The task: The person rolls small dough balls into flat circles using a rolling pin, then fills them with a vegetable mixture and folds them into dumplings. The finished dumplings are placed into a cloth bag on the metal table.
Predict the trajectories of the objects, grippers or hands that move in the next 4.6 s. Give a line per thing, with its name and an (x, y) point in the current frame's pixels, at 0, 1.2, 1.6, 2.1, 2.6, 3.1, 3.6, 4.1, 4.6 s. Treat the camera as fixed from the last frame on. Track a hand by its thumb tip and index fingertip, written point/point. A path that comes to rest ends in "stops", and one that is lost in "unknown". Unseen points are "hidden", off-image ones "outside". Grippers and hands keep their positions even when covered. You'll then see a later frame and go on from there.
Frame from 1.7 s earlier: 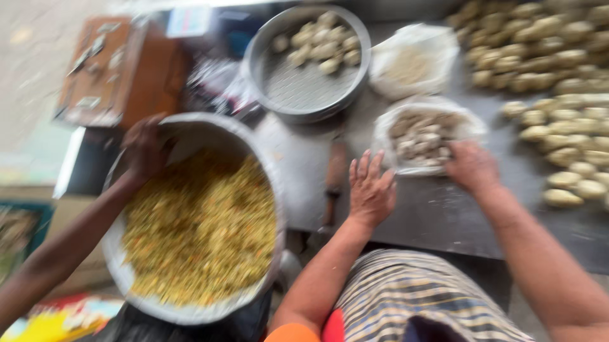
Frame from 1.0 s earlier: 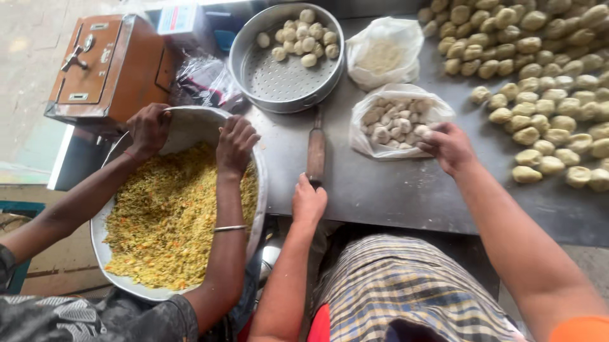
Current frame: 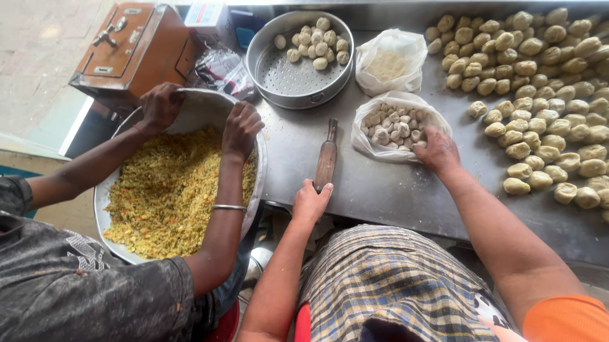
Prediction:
wooden rolling pin: (325, 166) (374, 246) (368, 250) (361, 235) (360, 182) (360, 185) (359, 230) (358, 233) (367, 181)
left hand: (330, 185)/(310, 184) (368, 258)/(360, 235) (369, 263)/(361, 239) (355, 244)/(347, 226) (371, 193)/(347, 148) (368, 188)/(346, 147) (356, 243)/(349, 224) (357, 246)/(350, 231) (373, 184)/(347, 145)
right hand: (416, 148)/(424, 138) (372, 216)/(368, 210) (341, 205)/(343, 173) (387, 215)/(389, 209) (388, 191)/(400, 190) (387, 184)/(401, 185) (368, 198)/(371, 188) (383, 193)/(383, 189) (392, 180)/(404, 176)

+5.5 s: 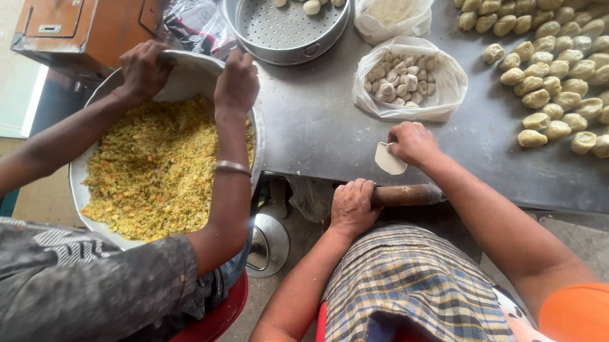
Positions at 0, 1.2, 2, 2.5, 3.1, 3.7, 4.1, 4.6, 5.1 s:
wooden rolling pin: (402, 196) (405, 138) (407, 191) (408, 192) (406, 175) (400, 176) (399, 178) (400, 183) (398, 185)
small dough piece: (390, 159) (398, 155) (397, 157) (343, 156) (190, 132) stops
small dough piece: hidden hidden hidden hidden hidden (412, 97) (432, 96) (402, 161) hidden
left hand: (379, 206)/(373, 187) (398, 129)/(374, 106) (390, 197)/(382, 169) (393, 200)/(386, 168) (388, 181)/(381, 154) (389, 183)/(376, 155) (386, 185)/(375, 157) (386, 192)/(376, 165) (384, 195)/(372, 171)
right hand: (389, 150)/(392, 143) (421, 122)/(431, 124) (396, 146)/(397, 141) (359, 160)/(352, 151) (351, 90)/(346, 92) (411, 96)/(417, 82) (428, 98)/(429, 90) (399, 159)/(396, 151) (368, 156)/(366, 124)

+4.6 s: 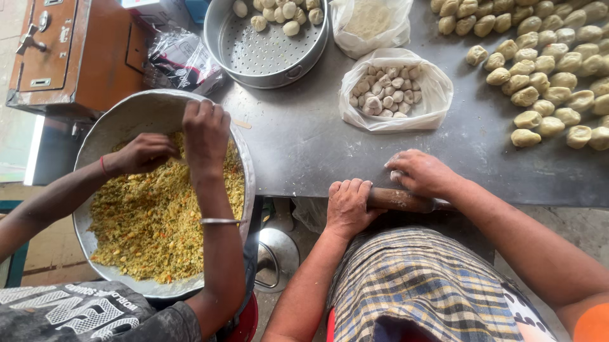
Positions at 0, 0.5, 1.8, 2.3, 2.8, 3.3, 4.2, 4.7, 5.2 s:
wooden rolling pin: (396, 199) (395, 202) (403, 149) (401, 198) (402, 205) (400, 164) (398, 167) (404, 198) (406, 201)
small dough piece: (396, 175) hidden (396, 162) (391, 164) (392, 169) (390, 158) (391, 156) (389, 164) (393, 166)
left hand: (383, 210)/(370, 184) (382, 213)/(367, 190) (395, 143)/(367, 100) (384, 208)/(375, 183) (382, 212)/(373, 189) (389, 164)/(351, 126) (391, 170)/(365, 132) (388, 208)/(374, 183) (388, 208)/(377, 182)
right hand: (393, 174)/(389, 165) (361, 174)/(356, 141) (416, 139)/(426, 137) (386, 155)/(387, 142) (402, 160)/(402, 160) (412, 159)/(419, 148) (412, 167)/(427, 158) (393, 155)/(394, 145) (394, 161)/(394, 156)

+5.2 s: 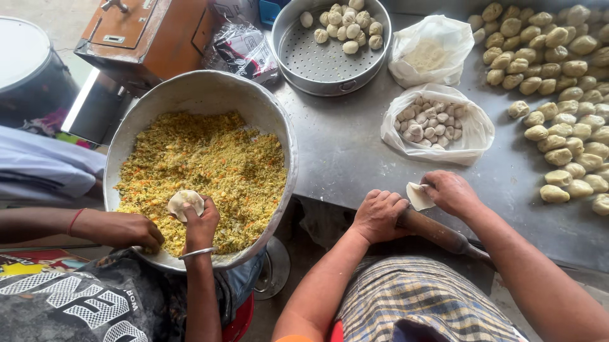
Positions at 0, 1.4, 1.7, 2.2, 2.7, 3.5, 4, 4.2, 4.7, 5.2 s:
wooden rolling pin: (431, 231) (426, 223) (428, 220) (429, 221) (430, 223) (432, 221) (431, 213) (435, 202) (448, 165) (448, 165)
small dough piece: (420, 196) (423, 190) (398, 169) (253, 180) stops
small dough piece: hidden hidden hidden hidden hidden (440, 130) (439, 130) (452, 141) (446, 147) hidden
left hand: (411, 234)/(406, 206) (410, 228)/(404, 200) (412, 225)/(405, 196) (414, 219)/(407, 193) (410, 224)/(405, 196) (412, 223)/(407, 194) (417, 221)/(411, 187) (418, 201)/(409, 177) (450, 154)/(454, 133) (423, 137)/(421, 132)
right hand: (424, 190)/(425, 186) (429, 187)/(429, 180) (394, 168)/(395, 165) (300, 156)/(297, 158) (458, 139)/(459, 131) (436, 127)/(438, 122) (444, 131)/(447, 123) (457, 144)/(458, 136) (456, 152)/(452, 144) (470, 141)/(469, 127)

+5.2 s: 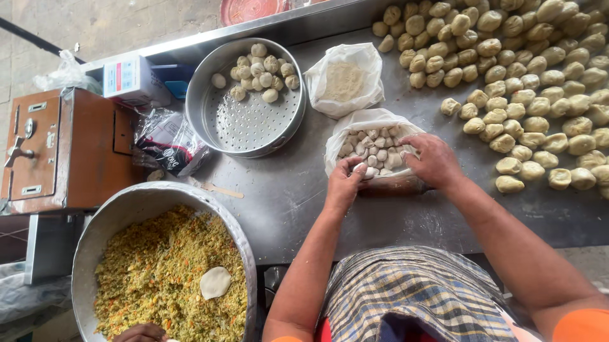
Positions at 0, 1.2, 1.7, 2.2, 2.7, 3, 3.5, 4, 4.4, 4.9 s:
wooden rolling pin: (390, 185) (396, 186) (389, 213) (387, 223) (385, 234) (386, 235) (391, 236) (388, 202) (391, 208) (390, 200)
small dough piece: hidden (427, 184) (412, 195) (393, 197) (376, 198) (385, 201) (387, 196) (388, 192) (387, 196) (386, 188)
left hand: (363, 167)/(361, 161) (390, 207)/(381, 183) (375, 218)/(365, 193) unknown
right hand: (406, 157)/(401, 144) (432, 186)/(425, 179) (427, 202)/(418, 192) (371, 212)/(365, 210) (385, 205)/(379, 200) (383, 205)/(380, 197) (358, 203)/(354, 170) (405, 205)/(416, 192) (402, 209)/(418, 199) (404, 194)/(420, 189)

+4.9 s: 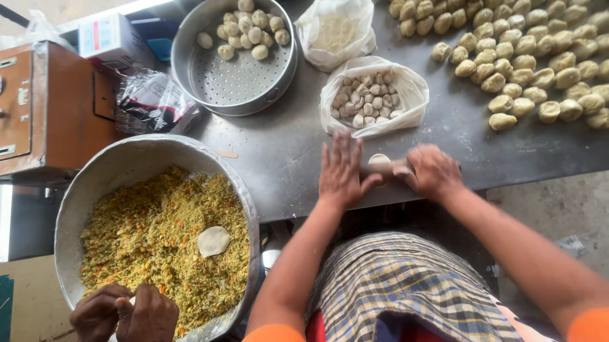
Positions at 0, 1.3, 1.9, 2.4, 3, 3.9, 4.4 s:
wooden rolling pin: (383, 172) (394, 205) (390, 153) (391, 194) (394, 204) stops
small dough piece: (379, 162) (389, 169) (387, 170) (385, 167) (389, 170) (234, 223) (234, 223)
left hand: (380, 175)/(357, 136) (376, 215)/(364, 193) (379, 146)/(351, 109) (377, 206)/(365, 182) (377, 212)/(365, 189) (378, 205)/(361, 184) (377, 206)/(363, 184)
right hand: (397, 165)/(413, 161) (404, 163)/(403, 164) (400, 138)/(414, 139) (397, 167)/(399, 157) (390, 165)/(391, 158) (342, 119)/(339, 111) (370, 123)/(372, 118)

